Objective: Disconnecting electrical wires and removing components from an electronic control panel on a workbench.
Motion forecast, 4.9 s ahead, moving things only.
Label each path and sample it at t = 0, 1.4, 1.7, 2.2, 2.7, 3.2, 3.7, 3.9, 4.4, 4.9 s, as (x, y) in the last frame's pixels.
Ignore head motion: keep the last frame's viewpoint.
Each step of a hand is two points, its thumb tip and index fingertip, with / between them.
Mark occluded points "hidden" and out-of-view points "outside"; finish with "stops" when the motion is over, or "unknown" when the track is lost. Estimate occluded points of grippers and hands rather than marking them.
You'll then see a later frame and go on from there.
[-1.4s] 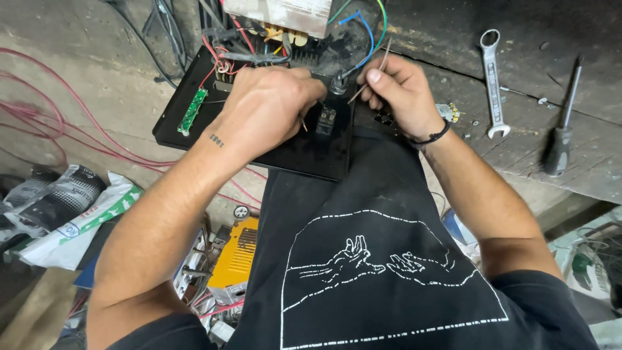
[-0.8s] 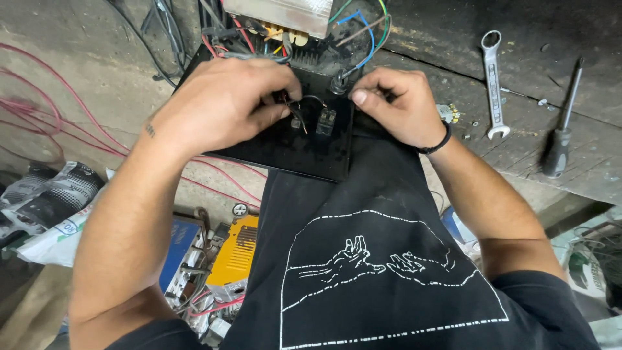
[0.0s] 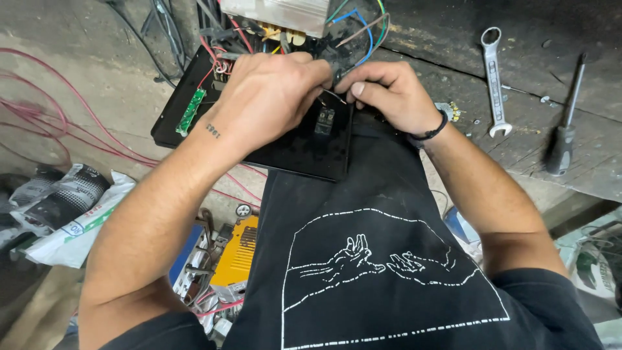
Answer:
black metal control panel: (272, 141) (272, 141) (272, 141) (256, 123) (268, 121) (270, 140) (253, 172) (255, 199) (274, 228) (237, 209)
brown wire: (363, 30) (363, 30) (363, 30) (363, 30) (363, 30) (363, 30) (363, 30) (366, 45) (376, 82) (362, 89)
thin black wire with bare tip: (330, 92) (316, 99) (322, 100) (324, 99) (324, 99) (324, 99) (324, 99) (324, 99) (324, 99) (334, 97)
left hand: (318, 86)/(313, 85) (299, 94)/(317, 91) (296, 94)/(320, 76) (219, 120)/(214, 96) (194, 149)/(210, 114) (221, 157)/(248, 133) (231, 185)/(247, 162) (263, 212)/(268, 183) (280, 182)/(281, 157) (312, 121)/(316, 105)
right hand: (351, 88)/(337, 88) (339, 101)/(335, 97) (343, 98)/(336, 100) (359, 107)/(363, 110) (365, 106)/(363, 120) (345, 159)/(346, 155) (384, 81)/(409, 56) (368, 67)/(375, 33) (352, 121)/(357, 101) (352, 105)/(360, 79)

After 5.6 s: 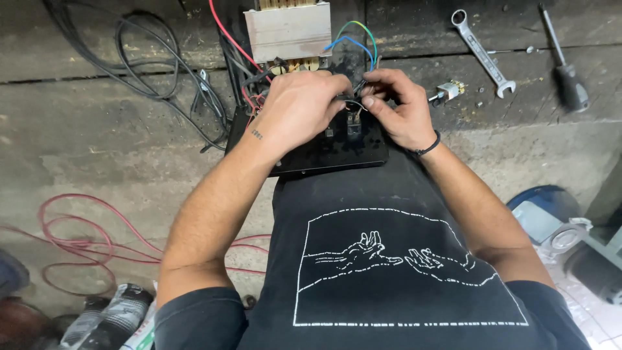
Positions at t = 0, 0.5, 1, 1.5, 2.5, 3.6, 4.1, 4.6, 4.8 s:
brown wire: (369, 84) (395, 80) (400, 64) (403, 66) (400, 65) (388, 69) stops
thin black wire with bare tip: (352, 101) (378, 105) hidden hidden hidden hidden (361, 105) (369, 104) (367, 104)
left hand: (339, 105)/(342, 95) (384, 113)/(363, 101) (374, 86)/(372, 98) (369, 102)/(369, 104) (382, 104)/(370, 102) (374, 121)/(371, 111) (361, 93)/(358, 104) (373, 103)/(357, 110) (375, 105)/(366, 107)
right hand: (364, 98)/(367, 75) (398, 80)/(399, 64) (394, 85)/(403, 78) (400, 80)/(408, 76) (397, 85)/(407, 82) (375, 109)/(374, 102) (392, 90)/(390, 92) (387, 93)/(385, 96) (382, 98)/(380, 103)

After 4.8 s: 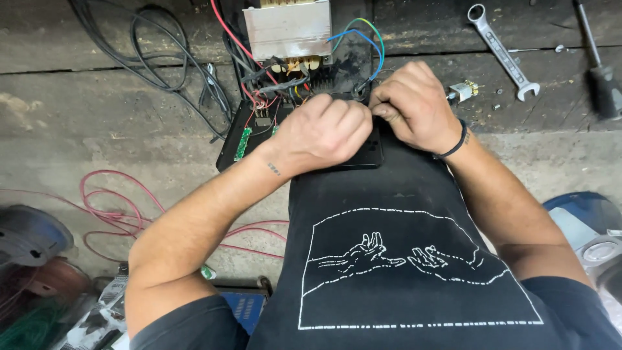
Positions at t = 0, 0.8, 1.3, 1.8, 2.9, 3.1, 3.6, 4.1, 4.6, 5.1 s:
black metal control panel: (287, 131) (287, 131) (287, 131) (287, 131) (276, 141) (270, 141) (285, 140) (273, 139) (272, 136) (273, 132)
brown wire: (389, 72) (369, 36) stops
thin black wire with bare tip: (370, 106) (364, 105) (361, 98) (356, 98) stops
left hand: (365, 113)/(358, 114) (352, 105)/(352, 104) (345, 96)/(344, 98) (347, 98)/(337, 100) (218, 108)/(224, 97) (227, 105)/(235, 104) (233, 105)/(243, 98) (235, 103)/(240, 107) (240, 107)/(243, 103) (253, 107)/(243, 103)
right hand: (377, 105)/(377, 108) (369, 113)/(371, 106) (374, 92)/(372, 106) (359, 99)/(369, 113) (382, 137)/(392, 128) (382, 147)/(387, 137) (394, 151)/(390, 141) (382, 137)/(392, 135) (382, 128)/(400, 131) (386, 131)/(400, 133)

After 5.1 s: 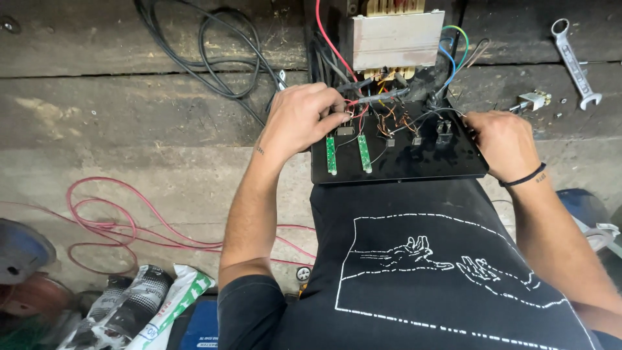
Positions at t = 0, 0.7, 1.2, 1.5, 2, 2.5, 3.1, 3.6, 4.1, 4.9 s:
left hand: (346, 116)/(336, 112) (315, 110)/(307, 115) (322, 146)/(319, 133) (310, 144)/(329, 129) (306, 137)/(330, 131) (306, 138)/(330, 131) (306, 138)/(331, 131) (320, 131)/(332, 127) (330, 133)/(335, 108) (338, 134)/(340, 111)
right hand: (466, 138)/(481, 140) (464, 137)/(484, 139) (468, 126)/(487, 136) (463, 124)/(484, 137) (465, 128)/(485, 137) (471, 127)/(487, 136) (483, 124)/(490, 130) stops

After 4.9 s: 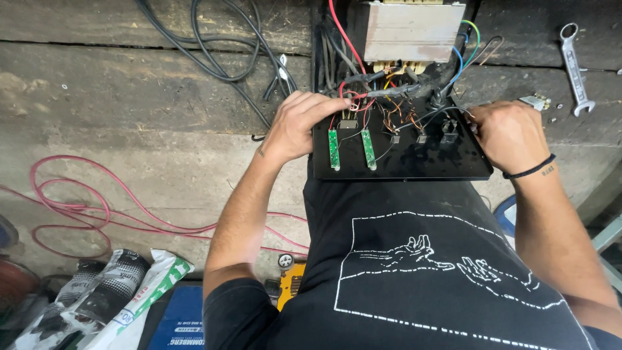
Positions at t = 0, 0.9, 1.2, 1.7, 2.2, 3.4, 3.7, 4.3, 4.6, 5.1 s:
left hand: (342, 128)/(347, 104) (342, 125)/(344, 100) (315, 119)/(343, 98) (330, 114)/(335, 116) (336, 115)/(337, 111) (297, 123)/(337, 106) (320, 115)/(337, 103) (338, 110)/(347, 94) (344, 106)/(348, 96) (339, 108)/(341, 107)
right hand: (482, 126)/(489, 135) (486, 123)/(488, 133) (483, 121)/(488, 133) (484, 126)/(487, 133) (478, 126)/(483, 132) (481, 123)/(483, 129) (482, 122)/(482, 128) (480, 120)/(483, 129) (474, 120)/(479, 127) (475, 120)/(478, 127)

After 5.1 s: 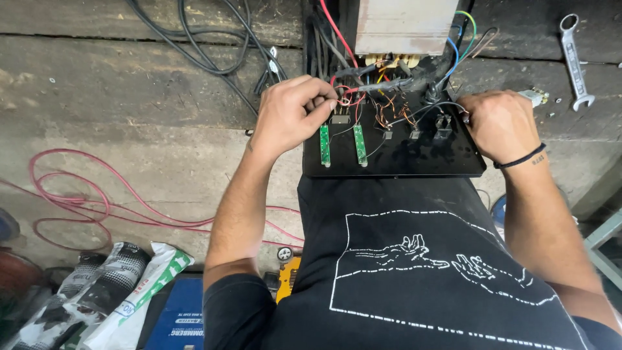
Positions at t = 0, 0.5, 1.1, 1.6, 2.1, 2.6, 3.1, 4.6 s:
left hand: (329, 102)/(331, 101) (285, 141)/(290, 157) (330, 142)/(324, 148) (314, 135)/(312, 149) (312, 122)/(316, 107) (311, 116)/(315, 121) (311, 115)/(315, 120) (314, 109)/(315, 112)
right hand: (470, 115)/(473, 121) (467, 115)/(473, 119) (456, 111)/(474, 115) (459, 117)/(476, 116) (455, 111)/(475, 118) (476, 113)/(478, 118) stops

